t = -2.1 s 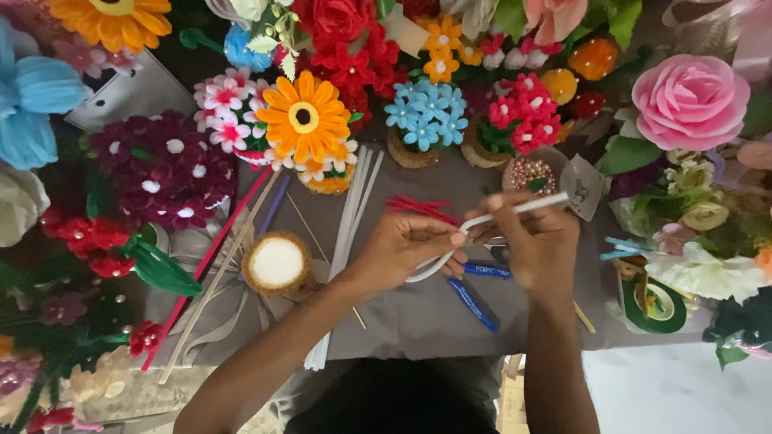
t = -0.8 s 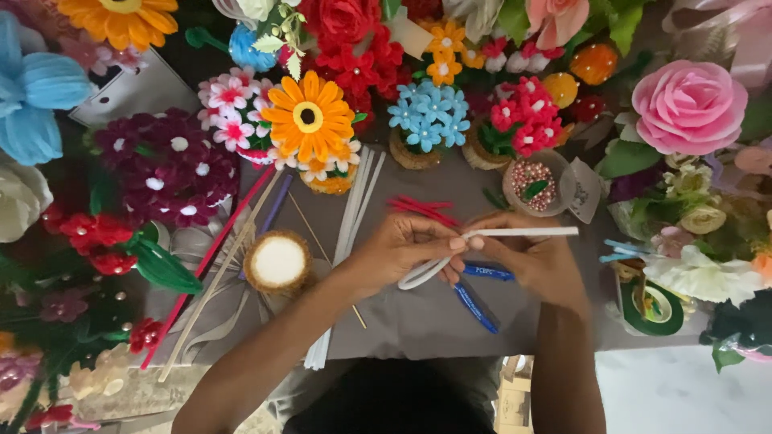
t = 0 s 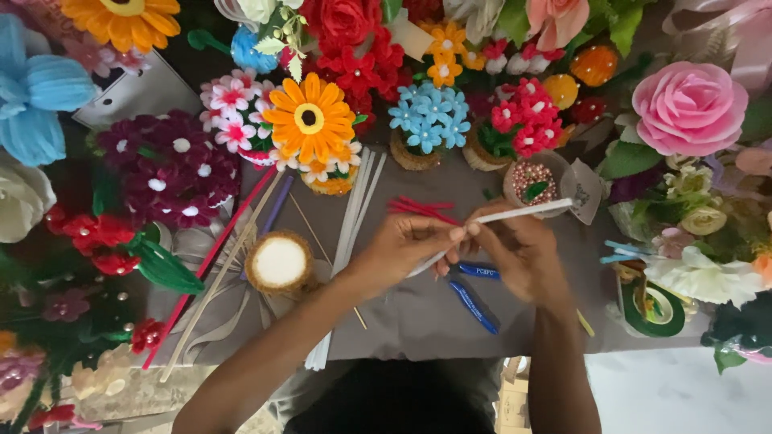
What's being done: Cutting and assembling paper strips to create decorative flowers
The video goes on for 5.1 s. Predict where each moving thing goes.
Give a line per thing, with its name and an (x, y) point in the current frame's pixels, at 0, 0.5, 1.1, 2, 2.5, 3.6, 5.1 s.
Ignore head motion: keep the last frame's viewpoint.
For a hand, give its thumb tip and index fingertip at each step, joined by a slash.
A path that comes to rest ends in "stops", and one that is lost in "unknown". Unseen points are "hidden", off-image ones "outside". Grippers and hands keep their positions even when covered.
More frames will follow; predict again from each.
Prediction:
white pipe cleaner: (476, 222) (493, 209) (503, 202) (506, 198) (471, 225) (443, 210) (485, 207)
left hand: (458, 237)/(464, 234) (460, 242)/(467, 230) (461, 250)/(469, 243) (451, 246)/(466, 236) (462, 240)/(464, 237) (441, 211)/(441, 207) (457, 234)/(461, 235)
right hand: (469, 227)/(462, 224) (490, 211)/(483, 213) (504, 205)/(497, 202) (511, 196)/(503, 196) (466, 230)/(464, 227) (454, 241)/(455, 236) (504, 188)/(496, 197)

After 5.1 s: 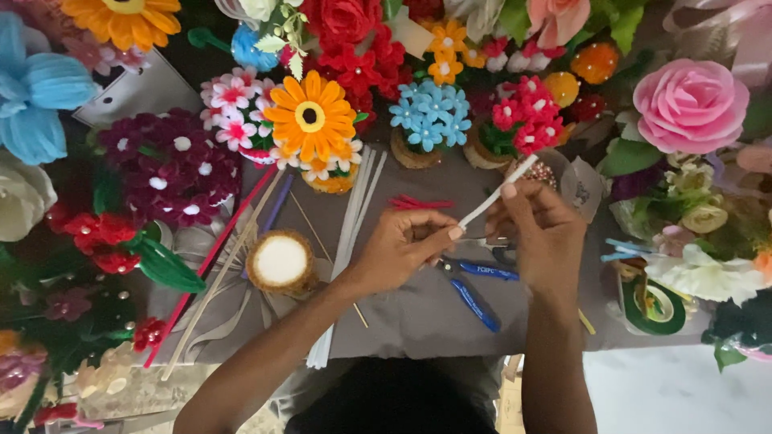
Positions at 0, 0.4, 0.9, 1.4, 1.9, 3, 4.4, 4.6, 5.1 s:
white pipe cleaner: (485, 205) (489, 213) (487, 210) (488, 210) (488, 209) (494, 219) (535, 200) stops
left hand: (457, 233)/(462, 233) (461, 232)/(465, 235) (459, 233)/(463, 235) (458, 231)/(461, 236) (458, 232)/(461, 234) (455, 234)/(462, 233) (456, 231)/(451, 224) (456, 237)/(453, 231) (456, 231)/(457, 208)
right hand: (504, 186)/(497, 195) (474, 217)/(470, 217) (475, 212)/(468, 217) (476, 210)/(468, 217) (476, 211)/(470, 219) (474, 226)/(469, 221) (528, 198)/(519, 199) stops

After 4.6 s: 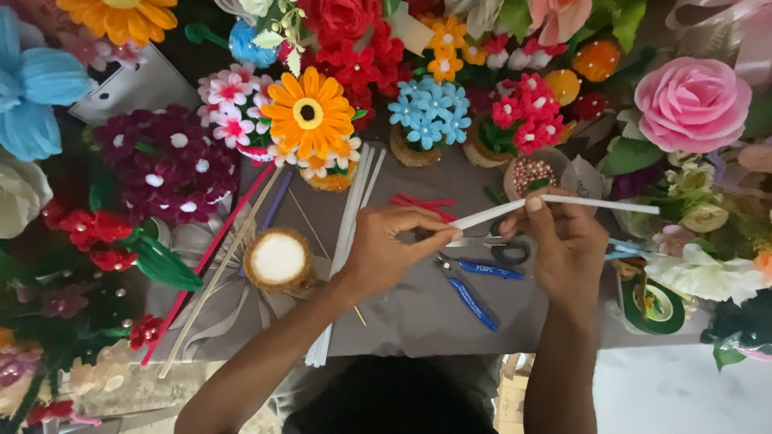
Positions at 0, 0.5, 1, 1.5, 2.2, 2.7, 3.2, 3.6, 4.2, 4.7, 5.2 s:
white pipe cleaner: (537, 199) (538, 199) (535, 199) (475, 226) (468, 219) (441, 207) (423, 223) (417, 223) (417, 221) (433, 204) (452, 211)
left hand: (455, 236)/(452, 230) (455, 230)/(457, 207) (454, 245)/(454, 208) (460, 245)/(463, 236) (458, 230)/(457, 228) (443, 207)/(442, 205) (435, 194)/(436, 193) (433, 191)/(437, 190) (429, 190)/(435, 197) (432, 197)/(436, 206) (452, 212)/(455, 210)
right hand: (534, 199)/(525, 200) (533, 198)/(524, 199) (517, 200)/(509, 199) (466, 233)/(462, 231) (476, 217)/(475, 214) (469, 234)/(468, 230) (432, 234)/(434, 237) (420, 228)/(420, 233) (418, 230)/(417, 233) (453, 219)/(456, 216) (455, 211)/(459, 211)

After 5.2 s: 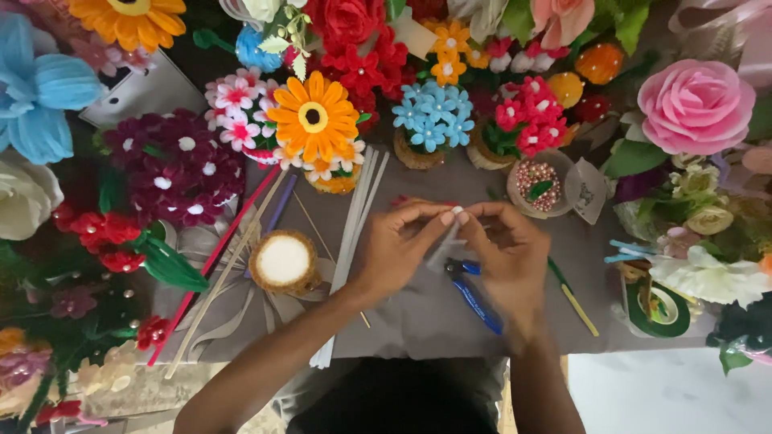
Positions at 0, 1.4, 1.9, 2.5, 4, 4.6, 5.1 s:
white pipe cleaner: (455, 213) (439, 257) (440, 254) (440, 242) (455, 215) (457, 214) (448, 215)
left hand: (455, 214)/(458, 212) (457, 228)/(467, 228) (466, 235)/(473, 222) (458, 225)/(464, 215) (449, 218)/(454, 217) (448, 214)/(449, 204) (442, 199)/(446, 193)
right hand: (458, 214)/(462, 213) (462, 235)/(461, 224) (472, 230)/(473, 219) (463, 228)/(472, 207) (459, 221)/(464, 204) (492, 224)/(496, 217) (474, 241)/(476, 233)

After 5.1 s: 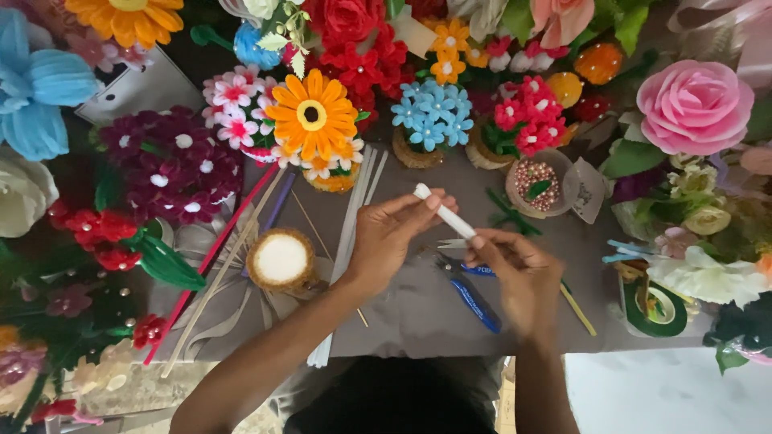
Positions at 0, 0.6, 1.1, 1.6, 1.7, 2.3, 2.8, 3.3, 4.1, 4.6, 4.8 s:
white pipe cleaner: (448, 215) (424, 228) (436, 212) (436, 221) (436, 223) (445, 225) (447, 225) (448, 225) (451, 228) (427, 223) (425, 224)
blue-handled wire cutters: (473, 286) (470, 280) (502, 270) (474, 259) (475, 261) (476, 264) (480, 270) (478, 273) (503, 230) (467, 260) (470, 258)
short white pipe cleaner piece: hidden hidden hidden hidden hidden hidden hidden hidden (452, 258) (484, 233) (484, 233)
left hand: (442, 198)/(446, 192) (437, 210)/(449, 203) (438, 207)/(453, 204) (437, 210)/(457, 210) (440, 214)/(458, 216) (444, 221)/(460, 224) (443, 223)/(453, 238) (445, 224)/(461, 223) (456, 230)/(456, 229) (428, 199)/(427, 197) (420, 199)/(421, 197)
right hand: (473, 241)/(475, 232) (464, 312)/(493, 250) (490, 304)/(510, 256) (516, 274)/(456, 259) (490, 271)/(455, 262) (499, 272)/(457, 264) (510, 262)/(457, 275) (489, 266)/(455, 283) (464, 236)/(478, 224) (427, 267)/(451, 241) (428, 266)/(454, 238)

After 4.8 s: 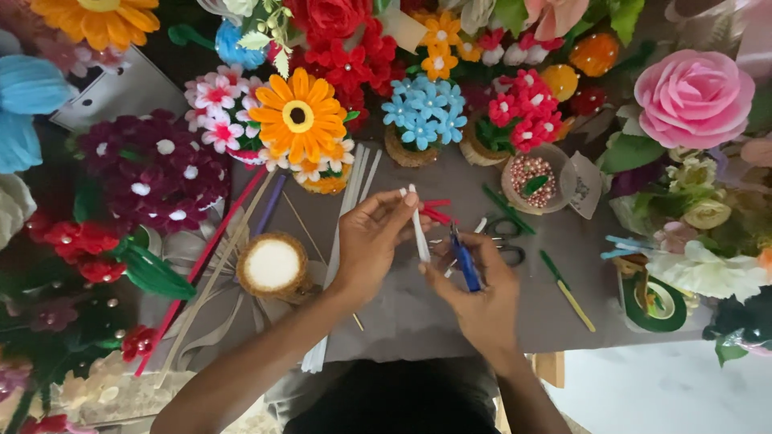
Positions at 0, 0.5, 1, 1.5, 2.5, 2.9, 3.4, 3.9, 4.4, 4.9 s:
white pipe cleaner: (419, 225) (429, 224) (448, 229) (454, 249) (443, 222) (445, 224) (425, 256) (420, 256) (439, 243) (436, 237)
blue-handled wire cutters: (466, 260) (481, 264) (518, 249) (533, 249) (467, 263) (468, 265) (465, 275) (465, 276) (473, 286) (500, 275)
left hand: (413, 200)/(415, 197) (412, 205)/(415, 196) (419, 205)/(419, 201) (439, 226)/(437, 198) (442, 230)/(450, 219) (442, 235)/(451, 218) (443, 226)/(455, 228) (444, 231)/(449, 234) (443, 230)/(445, 241) (435, 274)/(436, 253)
right hand: (423, 268)/(449, 239) (448, 260)/(465, 247) (470, 241)/(497, 229) (490, 257)/(505, 233) (469, 265)/(445, 268) (471, 265)/(445, 268) (466, 268)/(441, 281) (463, 268)/(450, 292) (475, 276)/(451, 293) (489, 283)/(517, 253)

